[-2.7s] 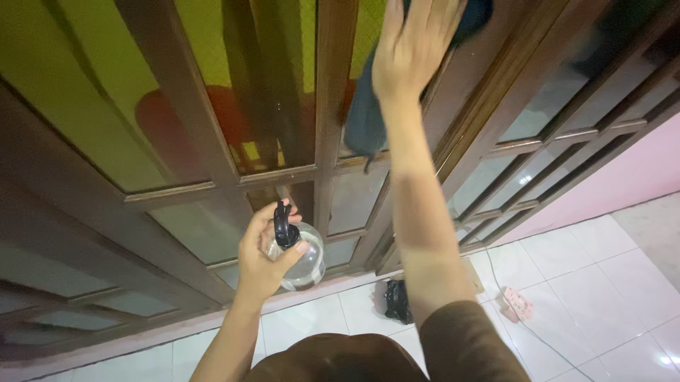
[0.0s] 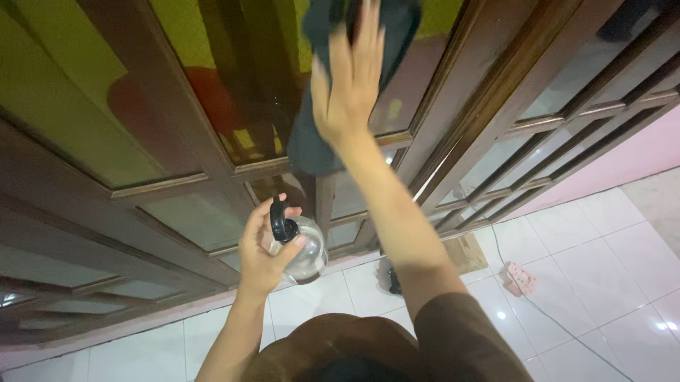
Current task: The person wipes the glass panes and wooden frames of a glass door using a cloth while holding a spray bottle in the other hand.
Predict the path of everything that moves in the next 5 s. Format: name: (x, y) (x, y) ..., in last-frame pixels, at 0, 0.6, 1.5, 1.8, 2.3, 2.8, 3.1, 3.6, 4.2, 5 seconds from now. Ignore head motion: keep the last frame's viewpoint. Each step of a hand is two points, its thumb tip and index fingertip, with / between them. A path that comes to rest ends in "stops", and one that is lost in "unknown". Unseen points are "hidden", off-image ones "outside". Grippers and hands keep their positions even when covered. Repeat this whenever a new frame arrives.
clear spray bottle with black nozzle: (297, 246) (297, 246) (299, 252) (314, 255) (313, 261) (310, 263) (314, 260) (322, 262) (320, 261) (328, 257)
dark grey and yellow cloth: (340, 69) (389, 156) (412, 136) (423, 127) (361, 121) (379, 85) (385, 152) (352, 166) (409, 146) (353, 168)
left hand: (304, 239)/(281, 199) (303, 239)/(280, 199) (303, 245)/(280, 206) (321, 250)/(298, 210) (321, 255)/(303, 216) (317, 254)/(296, 216) (321, 254)/(302, 215) (329, 256)/(311, 216) (325, 255)/(306, 217) (333, 251)/(314, 215)
right hand: (318, 62)/(333, 37) (380, 150)/(392, 132) unknown

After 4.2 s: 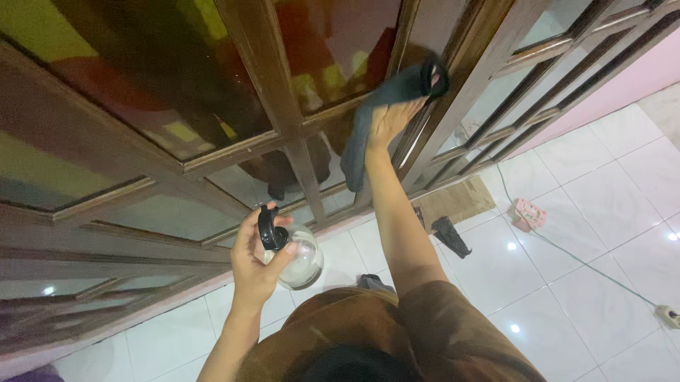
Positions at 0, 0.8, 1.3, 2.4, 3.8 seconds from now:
clear spray bottle with black nozzle: (292, 253) (302, 246) (304, 251) (299, 270) (20, 249)
dark grey and yellow cloth: (385, 111) (330, 142) (351, 166) (317, 213) (187, 182)
left hand: (298, 245)/(272, 206) (306, 239)/(282, 203) (308, 242)/(286, 206) (309, 262)/(272, 220) (50, 263)/outside
right hand: (383, 103)/(419, 80) (333, 138)/(352, 123) (356, 158)/(362, 152) (321, 230)/(316, 209) (194, 200)/(181, 185)

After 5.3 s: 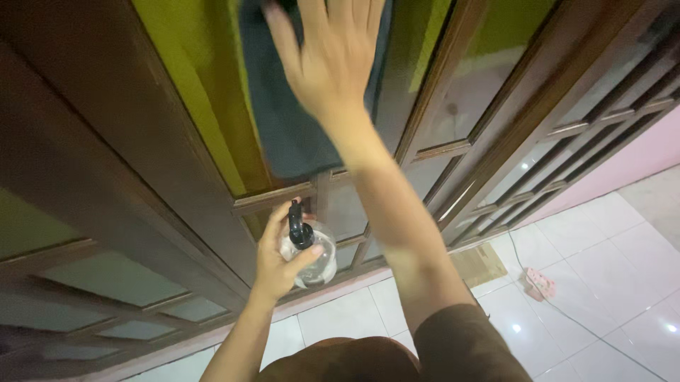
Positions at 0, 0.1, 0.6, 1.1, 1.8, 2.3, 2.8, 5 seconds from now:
clear spray bottle with black nozzle: (309, 249) (305, 247) (305, 253) (297, 259) (311, 256) (317, 259) (316, 260) (308, 261)
dark grey and yellow cloth: (303, 90) (315, 104) (337, 131) (346, 111) (346, 190) (400, 115) (460, 106) hidden
left hand: (321, 248)/(297, 200) (316, 246)/(292, 200) (313, 253)/(291, 205) (305, 258)/(283, 211) (317, 257)/(295, 209) (324, 259)/(305, 210) (324, 259)/(304, 213) (315, 259)/(283, 219)
right hand: (283, 40)/(307, 2) (293, 88)/(311, 50) (328, 114)/(343, 91) (382, 66)/(397, 47) (350, 180)/(363, 169) (412, 99)/(457, 82) (512, 27)/(565, 12) unknown

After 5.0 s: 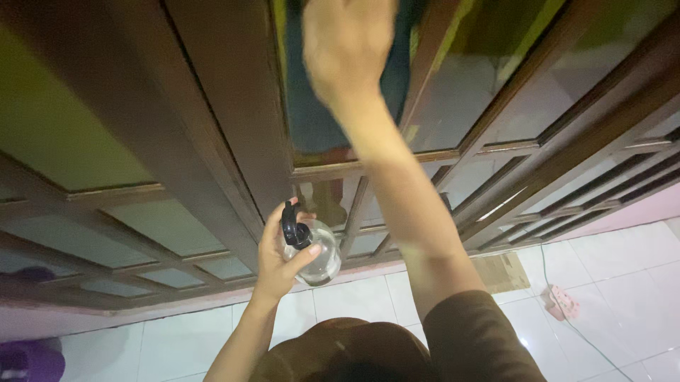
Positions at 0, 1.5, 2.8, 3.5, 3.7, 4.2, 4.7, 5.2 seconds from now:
clear spray bottle with black nozzle: (311, 248) (288, 255) (311, 244) (313, 240) (312, 240) (309, 244) stops
dark grey and yellow cloth: hidden (357, 191) (422, 192) (416, 190) (446, 161) (411, 197) (405, 203) (430, 177)
left hand: (318, 248)/(293, 202) (292, 254)/(280, 207) (311, 246)/(304, 199) stops

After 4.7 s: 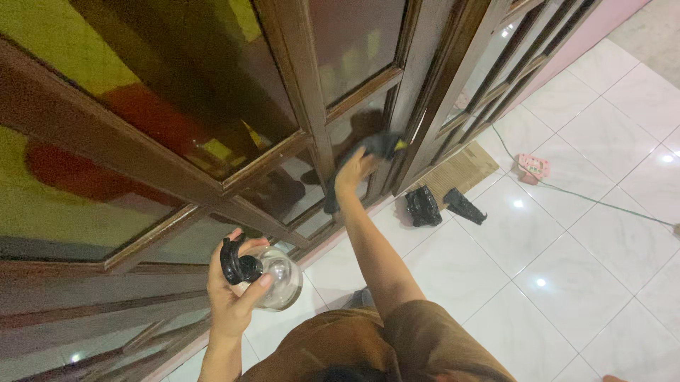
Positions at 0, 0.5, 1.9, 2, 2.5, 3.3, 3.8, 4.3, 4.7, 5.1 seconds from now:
clear spray bottle with black nozzle: (268, 276) (273, 273) (302, 256) (303, 257) (307, 260) (312, 266) (291, 280) (221, 318) (216, 322) (216, 322)
dark grey and yellow cloth: (363, 159) (372, 124) (350, 139) (347, 130) (356, 183) (355, 180) (331, 192) (307, 144) (295, 212) (271, 161)
left hand: (268, 276)/(237, 230) (273, 275)/(243, 229) (301, 254)/(273, 212) (303, 255)/(274, 213) (308, 259)/(280, 217) (315, 263)/(287, 221) (293, 279)/(270, 232) (225, 316)/(207, 263) (219, 320)/(201, 266) (218, 319)/(198, 265)
right hand: (362, 145)/(382, 149) (348, 130)/(353, 119) (345, 138)/(353, 125) (343, 129)/(350, 115) (370, 162)/(378, 162) (347, 176)/(360, 169) (334, 184)/(338, 171) (288, 151)/(302, 135) (288, 207)/(295, 196) (256, 175)/(267, 154)

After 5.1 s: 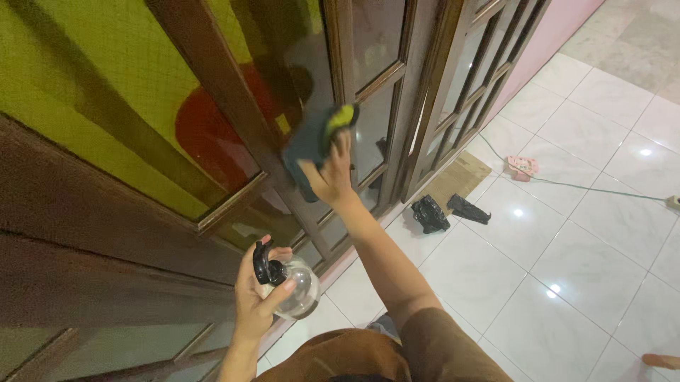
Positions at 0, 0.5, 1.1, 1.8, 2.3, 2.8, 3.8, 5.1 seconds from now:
clear spray bottle with black nozzle: (289, 285) (292, 279) (300, 281) (295, 285) (286, 282) (290, 284) (278, 278) (249, 302)
dark grey and yellow cloth: (317, 145) (339, 203) (332, 198) (302, 184) (272, 90) (238, 52) hidden (231, 49)
left hand: (291, 281)/(266, 239) (293, 277)/(267, 236) (302, 277)/(275, 236) (299, 282)/(268, 242) (288, 281)/(254, 242) (293, 280)/(258, 243) (278, 274)/(235, 247) (250, 300)/(207, 272)
right hand: (304, 160)/(313, 138) (332, 191)/(340, 187) (324, 194)/(336, 189) (315, 163)/(320, 147) (251, 127)/(260, 92) (175, 33)/(182, 4) unknown

